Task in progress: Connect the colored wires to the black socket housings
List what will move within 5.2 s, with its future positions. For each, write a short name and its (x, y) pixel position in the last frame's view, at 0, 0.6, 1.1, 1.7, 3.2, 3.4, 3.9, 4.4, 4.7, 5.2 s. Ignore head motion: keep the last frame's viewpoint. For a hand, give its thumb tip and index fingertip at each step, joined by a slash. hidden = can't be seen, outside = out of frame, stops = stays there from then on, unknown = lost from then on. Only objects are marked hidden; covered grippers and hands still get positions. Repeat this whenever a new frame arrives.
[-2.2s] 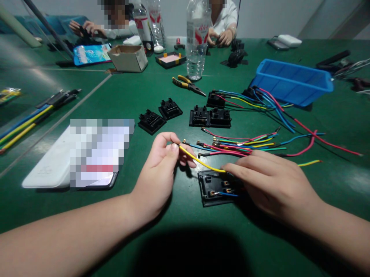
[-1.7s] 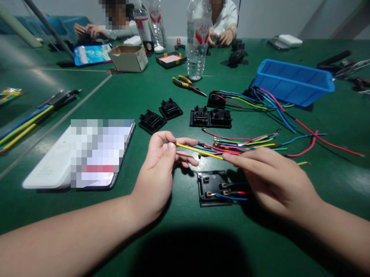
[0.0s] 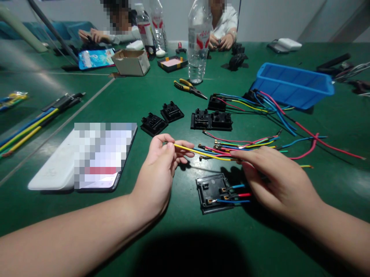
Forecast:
yellow-green wire: (230, 159) (230, 163) (230, 166) (228, 164) (235, 167) (235, 169) (240, 167) (237, 180) (240, 163) (238, 162)
left hand: (176, 143)/(174, 143) (187, 148)/(177, 141) (189, 149)/(180, 143) (185, 148)/(180, 141) (188, 148)/(182, 142) (190, 148)/(181, 143) (189, 145)/(181, 145) (193, 147)/(185, 149) (186, 141)/(179, 144) (185, 142)/(180, 145)
right hand: (248, 168)/(232, 158) (246, 171)/(231, 164) (243, 171)/(234, 173) (246, 173)/(229, 166) (245, 171)/(238, 175) (243, 173)/(234, 169) (246, 173)/(244, 174) (240, 185)/(263, 201) (242, 171)/(247, 171) (243, 169)/(261, 180)

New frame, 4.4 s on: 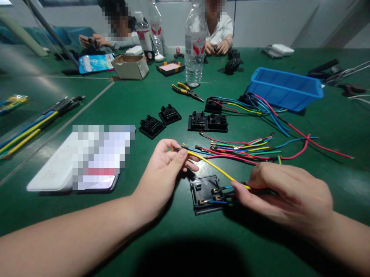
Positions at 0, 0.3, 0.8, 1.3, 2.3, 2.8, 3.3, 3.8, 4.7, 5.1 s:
yellow-green wire: (231, 178) (234, 163) (232, 162) (232, 152) (229, 156) (231, 156) (233, 158) (235, 168) (226, 184) (234, 181)
left hand: (189, 148)/(182, 149) (182, 142)/(176, 145) (181, 144)/(177, 146) (176, 142)/(173, 145) (173, 141)/(170, 143) (177, 141)/(173, 146) (187, 148)/(181, 153) (208, 171)/(199, 174) (214, 190)/(218, 194) (212, 183)/(211, 187)
right hand: (234, 184)/(256, 198) (236, 171)/(241, 170) (237, 168)/(255, 179) (240, 160)/(238, 151) (247, 165)/(230, 157) (239, 163)/(228, 154) (242, 166)/(233, 164) (237, 172)/(229, 170) (239, 191)/(222, 183) (239, 192)/(221, 183)

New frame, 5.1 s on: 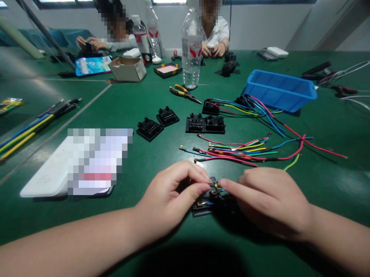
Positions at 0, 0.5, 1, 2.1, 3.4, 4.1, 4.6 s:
yellow-green wire: (231, 183) (236, 183) (286, 168) (284, 168) stops
left hand: (209, 185)/(208, 190) (203, 187)/(207, 186) (202, 183)/(205, 181) (202, 182)/(203, 183) stops

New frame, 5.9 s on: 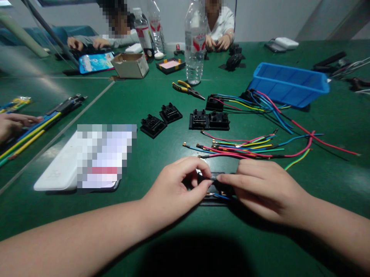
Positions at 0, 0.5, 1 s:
left hand: (207, 182)/(210, 180) (207, 182)/(210, 181) (199, 181)/(210, 173)

